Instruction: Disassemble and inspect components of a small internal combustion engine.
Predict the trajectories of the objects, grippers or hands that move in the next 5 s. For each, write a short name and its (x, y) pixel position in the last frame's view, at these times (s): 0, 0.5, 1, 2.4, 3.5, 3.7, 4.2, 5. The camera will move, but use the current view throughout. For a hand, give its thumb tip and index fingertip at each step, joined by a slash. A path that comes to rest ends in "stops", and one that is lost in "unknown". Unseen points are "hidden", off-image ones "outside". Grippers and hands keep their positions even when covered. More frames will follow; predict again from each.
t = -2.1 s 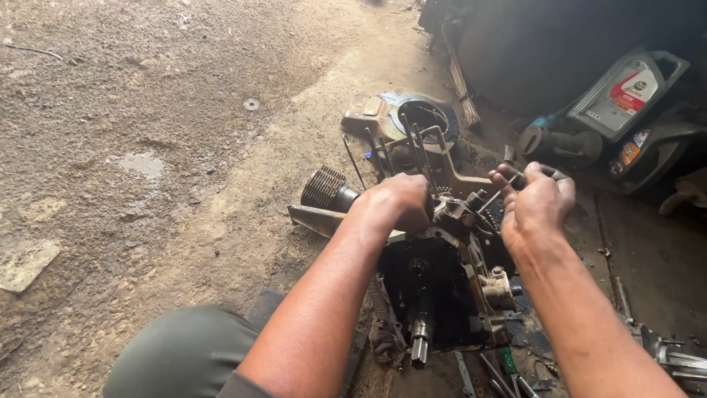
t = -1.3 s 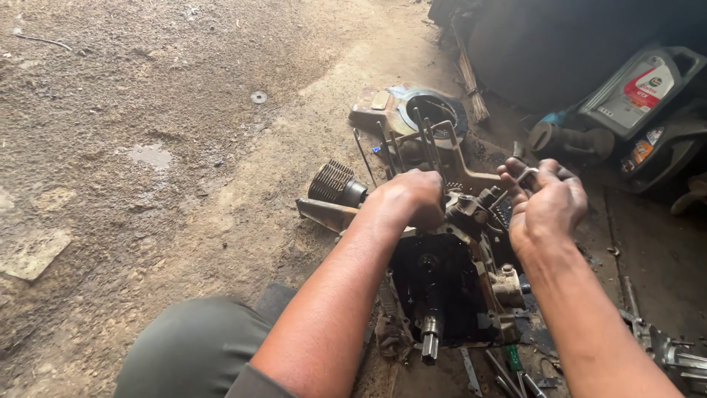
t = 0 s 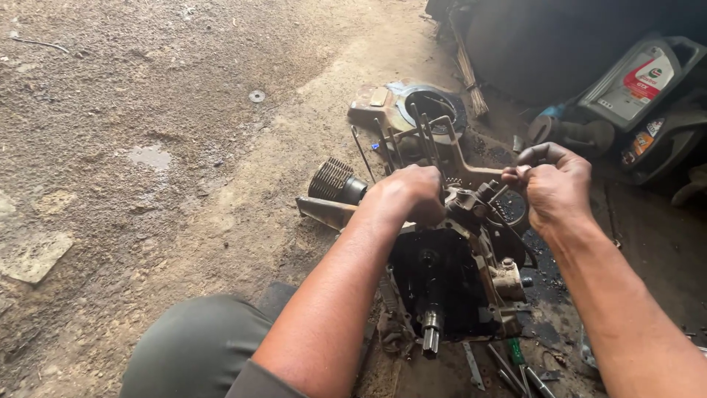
L-shaped hex key: (503, 191) (505, 189) (501, 185) (523, 174) (525, 173) (527, 173) (524, 167) (510, 174)
engine crankcase with crankshaft: (446, 250) (444, 251) (443, 247) (468, 252) (482, 250) (484, 249) (487, 241) (486, 240)
fuel injection pump with spring: (466, 205) (466, 205) (466, 205) (491, 198) (498, 198) (499, 197) (495, 190) (495, 193)
left hand: (425, 212)/(427, 204) (423, 212)/(427, 207) (425, 212)/(427, 207) (499, 217)/(497, 184) (499, 226)/(491, 183) (501, 226)/(493, 182) (496, 201)/(478, 177) (493, 188)/(475, 170)
right hand: (519, 168)/(521, 158) (546, 142)/(532, 152) (545, 142)/(528, 152) (511, 174)/(522, 170) (509, 179)/(507, 177) (513, 174)/(507, 171) (515, 179)/(508, 170) (507, 190)/(500, 188)

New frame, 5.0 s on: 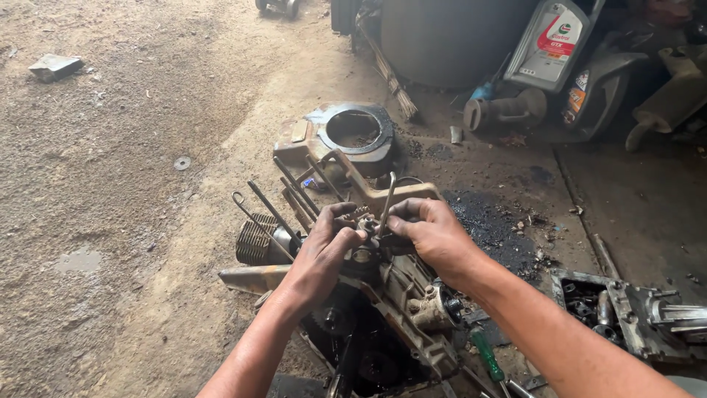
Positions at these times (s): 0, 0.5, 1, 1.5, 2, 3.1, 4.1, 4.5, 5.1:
L-shaped hex key: (388, 201) (392, 195) (390, 199) (397, 193) (390, 201) (396, 183) (620, 268) (627, 303) (563, 346)
left hand: (359, 232)/(352, 207) (359, 231)/(351, 205) (360, 232)/(353, 206) (362, 234)/(353, 206) (359, 234)/(352, 205) (360, 234)/(353, 203) (358, 237)/(357, 214) (354, 238)/(354, 213) (346, 222)/(355, 208)
right hand: (389, 220)/(382, 219) (379, 204)/(375, 201) (381, 206)/(373, 205) (381, 208)/(376, 205) (378, 230)/(374, 225) (391, 209)/(385, 202) (602, 285)/(613, 280) (612, 312)/(624, 309) (576, 361)/(566, 360)

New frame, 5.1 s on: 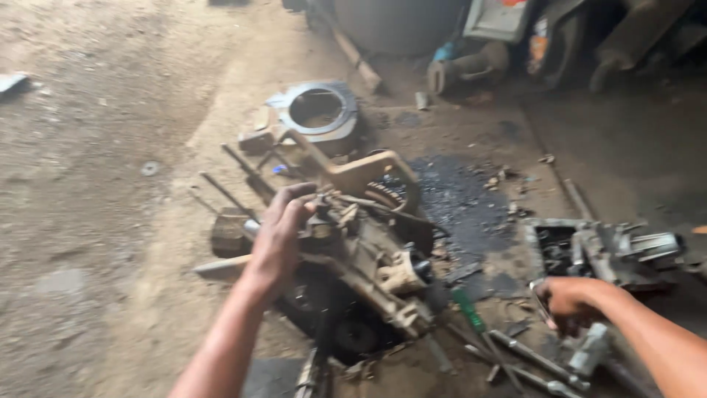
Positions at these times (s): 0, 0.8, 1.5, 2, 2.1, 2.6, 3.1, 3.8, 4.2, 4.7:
L-shaped hex key: (539, 300) (488, 349) stops
engine crankcase with crankshaft: (342, 263) (330, 265) (329, 269) (326, 272) (326, 271) (326, 272) (326, 271) (324, 274) (330, 274) (332, 267)
fuel injection pump with spring: (320, 219) (304, 220) (306, 225) (306, 221) (309, 215) (322, 195) (320, 197) (353, 182) (393, 182) (429, 182)
left hand: (300, 203)/(311, 188) (258, 267)/(274, 241) (260, 273)/(282, 246) (258, 277)/(284, 249) (257, 278)/(284, 250) (255, 281)/(283, 249) (256, 281)/(281, 247) (285, 253)/(298, 209) (273, 249)/(297, 225) (300, 245)/(309, 241)
right hand: (550, 312)/(541, 312) (331, 204)/(342, 196) (304, 205)/(317, 209) (307, 197)/(317, 200) (312, 191)/(320, 196) (330, 166)/(340, 173) (323, 167)/(340, 178) (361, 149)/(370, 166) (402, 139)/(386, 156) (428, 143)/(407, 161)

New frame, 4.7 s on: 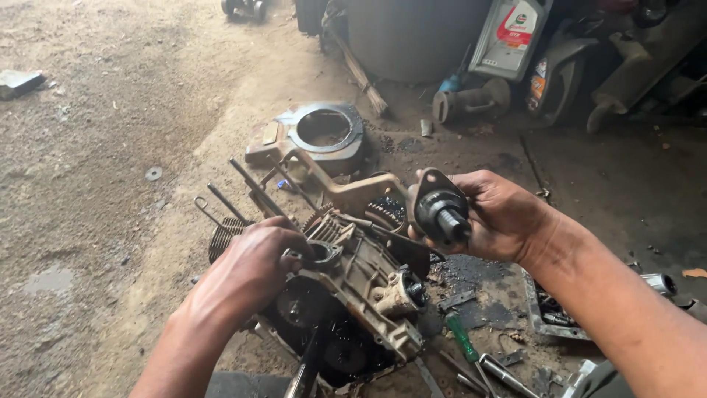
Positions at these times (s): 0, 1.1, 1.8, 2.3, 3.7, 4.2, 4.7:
engine crankcase with crankshaft: (337, 290) (347, 272) (347, 272) (347, 272) (207, 375) (192, 390) (197, 389)
fuel injection pump with spring: (440, 210) (550, 291) (557, 304) stops
left hand: (305, 265)/(314, 261) (310, 211)/(302, 209) (370, 227)/(352, 238) (373, 242)/(364, 226) (155, 234)/(180, 210) (151, 210)/(162, 190) (138, 186)/(161, 190)
right hand: (439, 170)/(417, 187) (552, 295)/(558, 287) (474, 234)/(464, 249) (557, 264)/(566, 262) (447, 339)/(462, 341) (448, 344)/(458, 340) (335, 358)/(348, 303)

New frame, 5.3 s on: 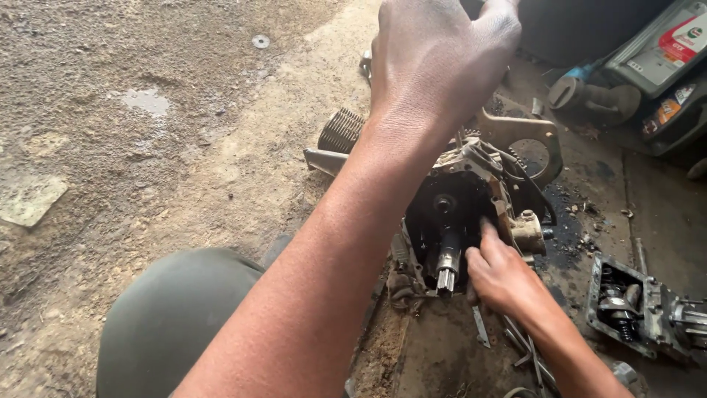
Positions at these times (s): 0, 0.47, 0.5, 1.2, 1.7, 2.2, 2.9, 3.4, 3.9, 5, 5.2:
engine crankcase with crankshaft: (462, 208) (457, 209) (457, 209) (456, 207) (452, 210) (457, 211) (462, 208) (484, 206) (496, 200) (548, 196) (557, 196)
dirty rag: (402, 287) (402, 287) (402, 287) (402, 287) (402, 287) (402, 287) (430, 335) (385, 330) stops
left hand: outside/(488, 31) (501, 15)/(487, 34) (501, 15)/(488, 34) (502, 21)/(489, 39) (501, 18)/(491, 38) (501, 23)/(489, 46) (510, 24)/(492, 36) (499, 30)/(492, 1) (494, 25)/(488, 1) (525, 38)/(516, 23) (533, 40)/(520, 26)
right hand: (474, 246)/(497, 218) (470, 250)/(493, 218) (469, 251)/(492, 218) (476, 254)/(494, 217) (467, 260)/(477, 228) (425, 349)/(420, 318) (450, 365)/(441, 322) (481, 368)/(474, 354) (481, 322)/(490, 325) (657, 215)/(661, 195) (678, 246)/(676, 214)

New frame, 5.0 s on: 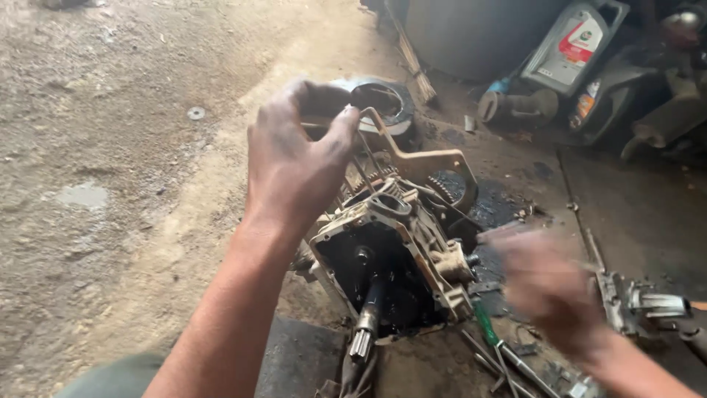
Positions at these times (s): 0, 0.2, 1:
engine crankcase with crankshaft: (387, 252) (395, 251) (398, 234)
left hand: (340, 113)/(336, 98) (348, 112)/(342, 99) (357, 128)/(324, 113)
right hand: (526, 229)/(526, 210) (552, 255)/(543, 225) (510, 292)/(506, 271)

